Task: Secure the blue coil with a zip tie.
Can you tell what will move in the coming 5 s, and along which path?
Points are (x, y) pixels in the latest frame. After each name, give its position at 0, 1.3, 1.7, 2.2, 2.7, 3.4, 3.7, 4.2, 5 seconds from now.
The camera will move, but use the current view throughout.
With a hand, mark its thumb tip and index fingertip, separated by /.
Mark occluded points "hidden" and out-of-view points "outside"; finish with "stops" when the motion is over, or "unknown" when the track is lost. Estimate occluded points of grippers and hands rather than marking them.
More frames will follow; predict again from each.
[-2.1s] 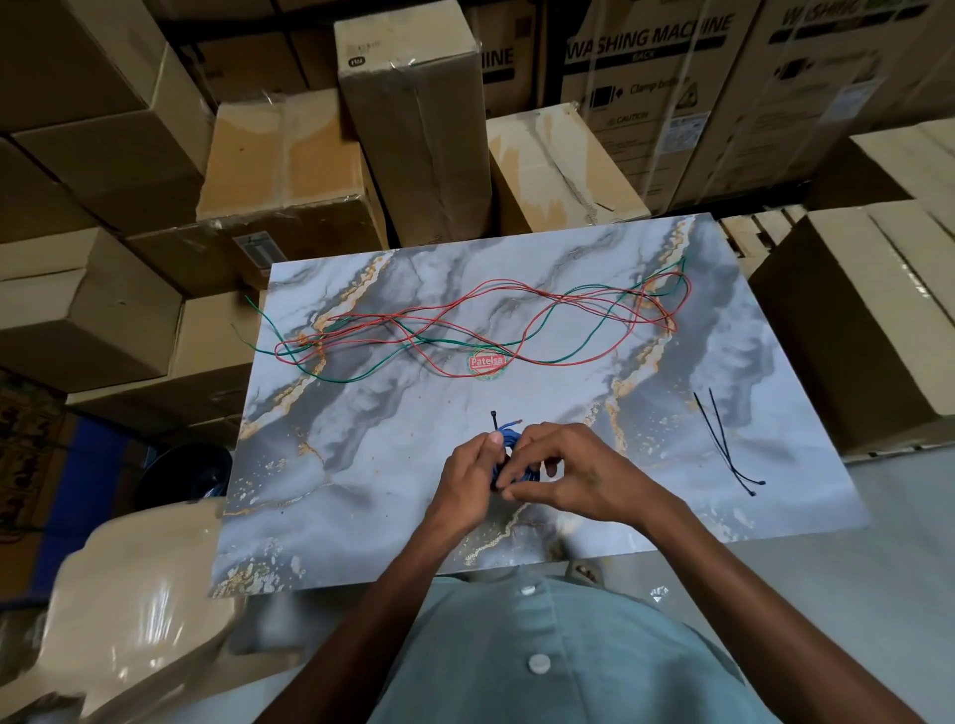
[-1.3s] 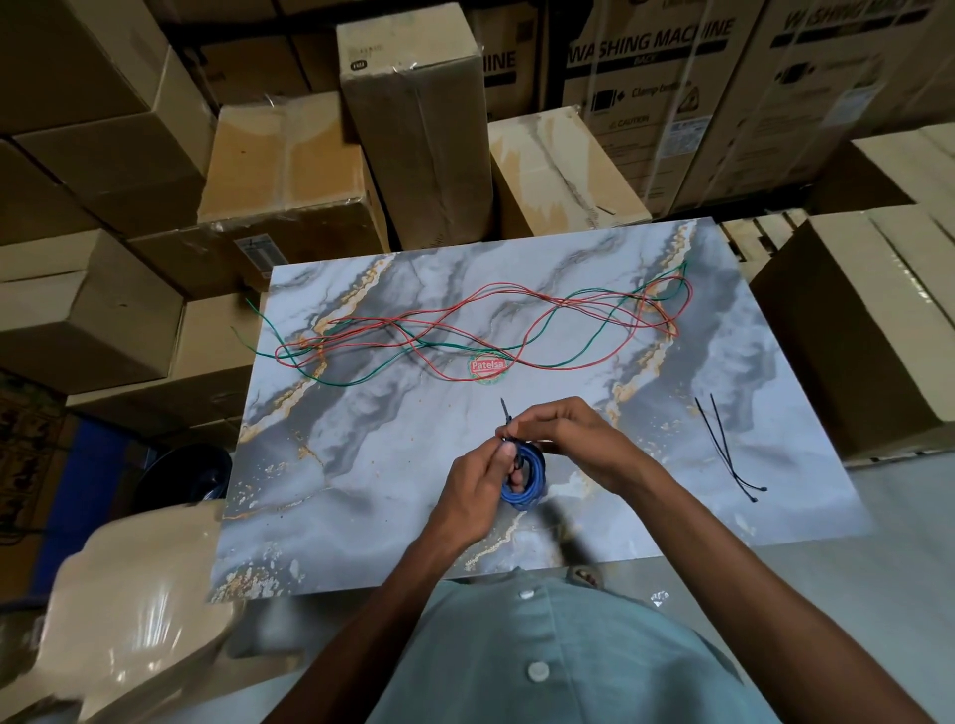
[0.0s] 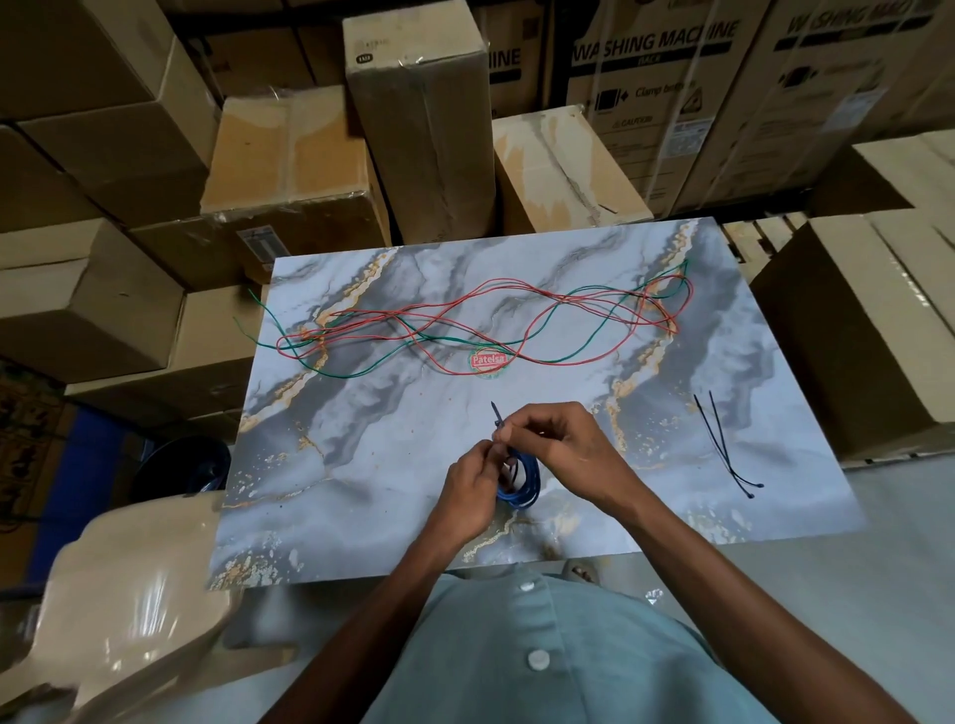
black zip tie: (500, 421) (511, 421) (511, 423) (512, 425) (514, 427) (516, 424) (516, 422) (518, 426) (524, 442)
left hand: (496, 443)/(509, 462) (507, 437)/(505, 466) (510, 441)/(510, 464) (509, 444)/(508, 467) (511, 446)/(511, 467) (511, 443)/(511, 464) (512, 443)/(510, 464) (517, 446)/(512, 464) (521, 459)/(510, 484)
right hand: (509, 433)/(502, 442) (521, 423)/(516, 423) (526, 425)/(520, 422) (525, 425)/(519, 426) (528, 429)/(524, 425) (533, 426)/(526, 424) (532, 425)/(526, 422) (530, 426)/(526, 422) (544, 448)/(549, 446)

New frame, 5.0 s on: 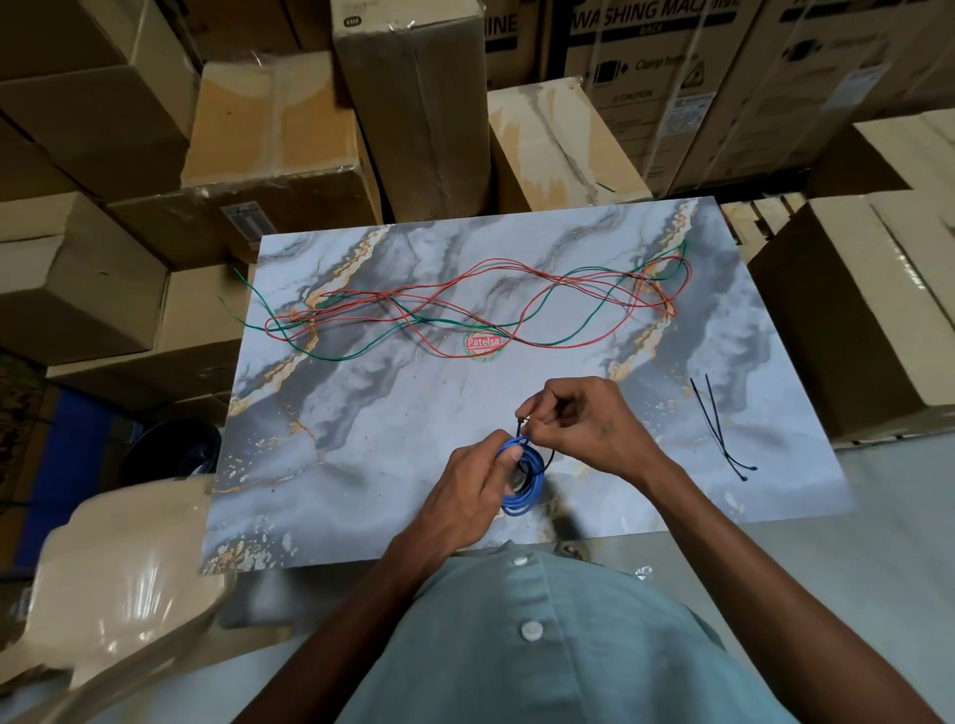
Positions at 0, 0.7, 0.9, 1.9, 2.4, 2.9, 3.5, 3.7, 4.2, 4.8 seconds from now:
blue rope coil: (522, 478) (516, 496) (516, 488) (511, 469) (507, 467) (507, 461) (507, 455) (513, 462) (518, 478) (524, 483)
black zip tie: (521, 427) (520, 447) (515, 439) (518, 428) (518, 425) (514, 421) (513, 412) (524, 421) (530, 434) (540, 437)
left hand: (518, 444)/(507, 470) (517, 466)/(507, 488) (515, 456)/(508, 478) (509, 434)/(501, 456) (506, 437)/(501, 453) (504, 430)/(497, 451) (502, 423)/(495, 446) (512, 434)/(506, 454) (518, 447)/(514, 469) (528, 456)/(519, 475)
right hand: (541, 433)/(547, 431) (539, 443)/(534, 450) (528, 434)/(529, 441) (525, 458)/(512, 413) (523, 442)/(514, 415) (515, 427)/(516, 413) (531, 401)/(522, 392) (531, 404)/(517, 413) (534, 419)/(525, 429) (541, 411)/(538, 427)

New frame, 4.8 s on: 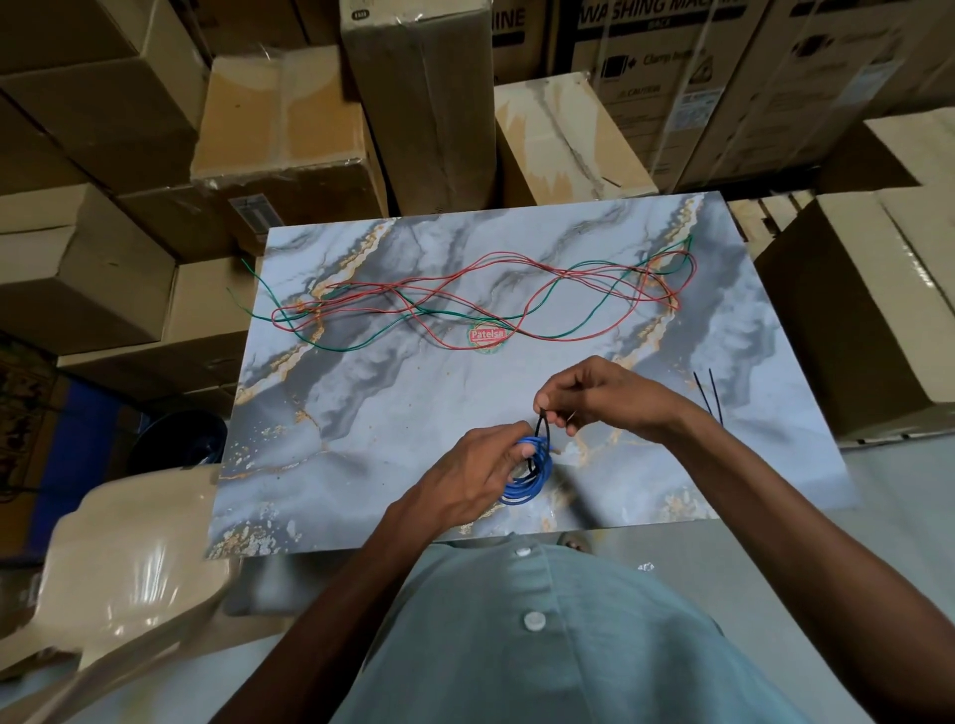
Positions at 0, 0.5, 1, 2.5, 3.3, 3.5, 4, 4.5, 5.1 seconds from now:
blue rope coil: (525, 470) (529, 459) (519, 459) (517, 440) (501, 420) (507, 418) (508, 420) (501, 427) (500, 425)
black zip tie: (542, 425) (538, 389) (531, 394) (517, 360) (492, 351) (503, 346) (519, 358) (503, 354) (518, 362)
left hand: (530, 443)/(521, 462) (526, 421)/(534, 439) (511, 418)/(504, 450) (498, 397)/(506, 416) (475, 394)/(502, 400) (481, 386)/(502, 404) (494, 401)/(507, 400) (487, 402)/(499, 392) (484, 408)/(498, 394)
right hand: (543, 399)/(540, 416) (544, 355)/(521, 372) (526, 391)/(530, 412) (510, 404)/(510, 400) (500, 418)/(504, 375) (503, 466)/(505, 367) (487, 446)/(503, 384) (505, 472)/(498, 384) (488, 454)/(492, 404)

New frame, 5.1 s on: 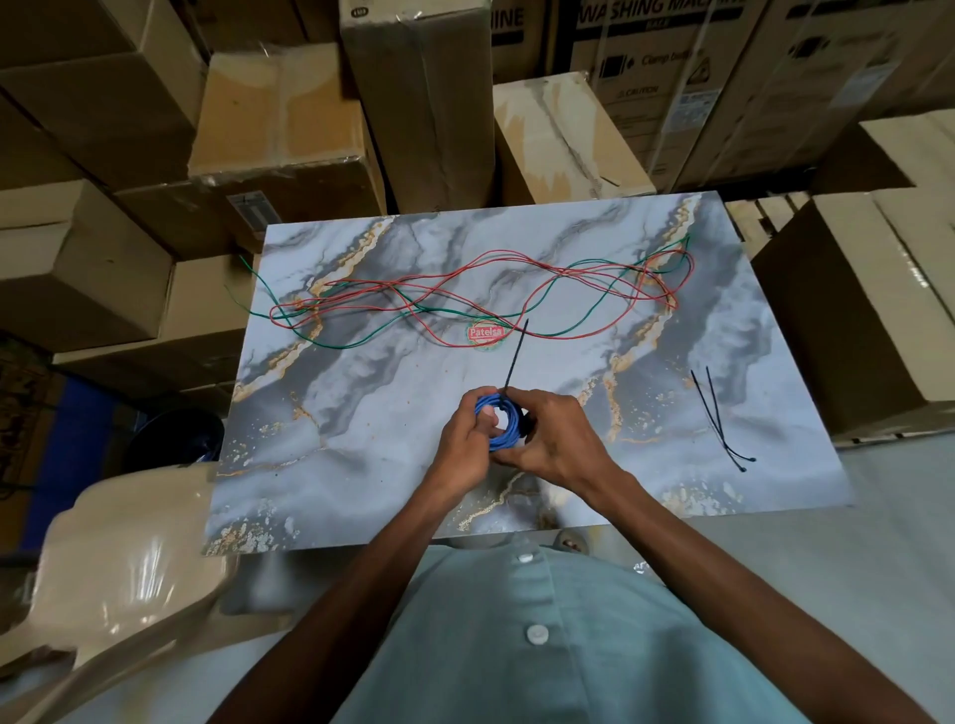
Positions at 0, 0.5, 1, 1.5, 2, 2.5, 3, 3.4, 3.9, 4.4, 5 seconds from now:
blue rope coil: (498, 421) (491, 404) (493, 416) (498, 425) (508, 436) (504, 447) (518, 440) (511, 447) (513, 443) (471, 430) (392, 441)
black zip tie: (516, 358) (487, 341) (476, 354) (488, 360) (503, 374) (507, 389) (527, 368) (518, 380) (526, 371) (461, 361) (385, 379)
left hand: (483, 405)/(496, 391) (479, 391)/(484, 373) (481, 409)/(495, 396) (476, 400)/(485, 411) (493, 423)/(497, 419) (476, 425)/(494, 420) (507, 405)/(518, 417) (496, 409)/(502, 426) (501, 408)/(516, 422) (452, 403)/(463, 399) (382, 442)/(381, 428)
right hand: (486, 450)/(490, 401) (508, 414)/(508, 398) (503, 411)/(505, 396) (499, 400)/(504, 397) (504, 382)/(497, 389) (505, 407)/(495, 414) (528, 364)/(522, 369) (515, 393)/(508, 397) (530, 369)/(522, 372) (471, 435)/(470, 431) (407, 447)/(416, 429)

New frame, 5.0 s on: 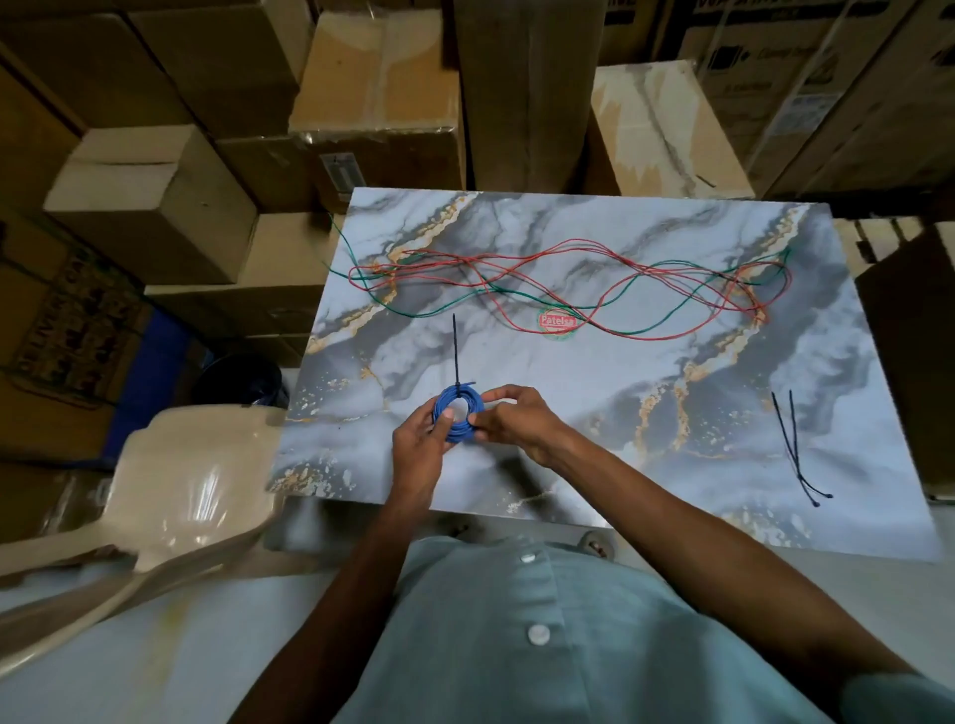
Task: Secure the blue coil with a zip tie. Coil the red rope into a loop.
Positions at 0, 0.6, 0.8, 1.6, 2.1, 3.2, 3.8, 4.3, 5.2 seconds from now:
blue rope coil: (458, 413) (400, 431) stops
black zip tie: (455, 352) (392, 380) stops
red rope: (549, 282) (549, 282) (549, 282) (546, 291) (569, 298) (568, 293) (576, 296) (573, 326) (576, 345)
left hand: (448, 413)/(448, 399) (384, 435)/(390, 435) (385, 430)/(382, 421) (473, 341)/(480, 328) (483, 303)/(466, 295) (492, 318)/(488, 300) (498, 278)/(512, 298) (509, 293)/(531, 310) (521, 301)/(539, 321)
right hand: (471, 422)/(480, 406) (405, 437)/(418, 425) (406, 434)/(420, 426) (497, 331)/(506, 327) (498, 353)/(488, 359) (541, 283)/(532, 281) (528, 217)/(528, 225) (565, 263)/(552, 259) (542, 270)/(532, 310)

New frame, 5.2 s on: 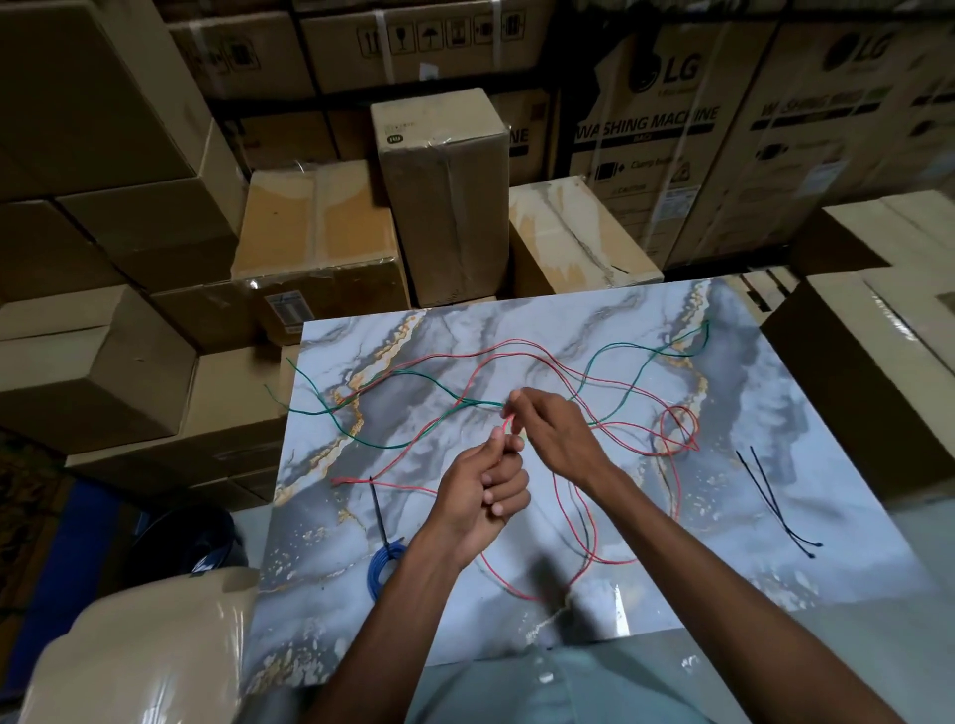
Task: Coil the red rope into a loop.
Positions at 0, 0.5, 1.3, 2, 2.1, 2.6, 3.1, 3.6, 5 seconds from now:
red rope: (555, 448) (546, 462) (600, 465) (598, 468) (596, 470) (587, 475) (576, 470) (570, 464) (564, 473)
left hand: (504, 428)/(527, 447) (507, 433)/(530, 452) (599, 441)/(640, 415) (593, 441)/(617, 430) (582, 446)/(612, 426) (589, 457)/(629, 428) (490, 403)/(495, 359) (539, 439)/(549, 398) (514, 447)/(503, 395)
right hand: (514, 390)/(511, 429) (511, 426)/(520, 453) (567, 445)/(565, 445) (571, 418)/(575, 432) (571, 433)/(573, 442) (563, 444)/(558, 449) (559, 467)/(547, 493) (592, 470)/(592, 490) (580, 480)/(576, 497)

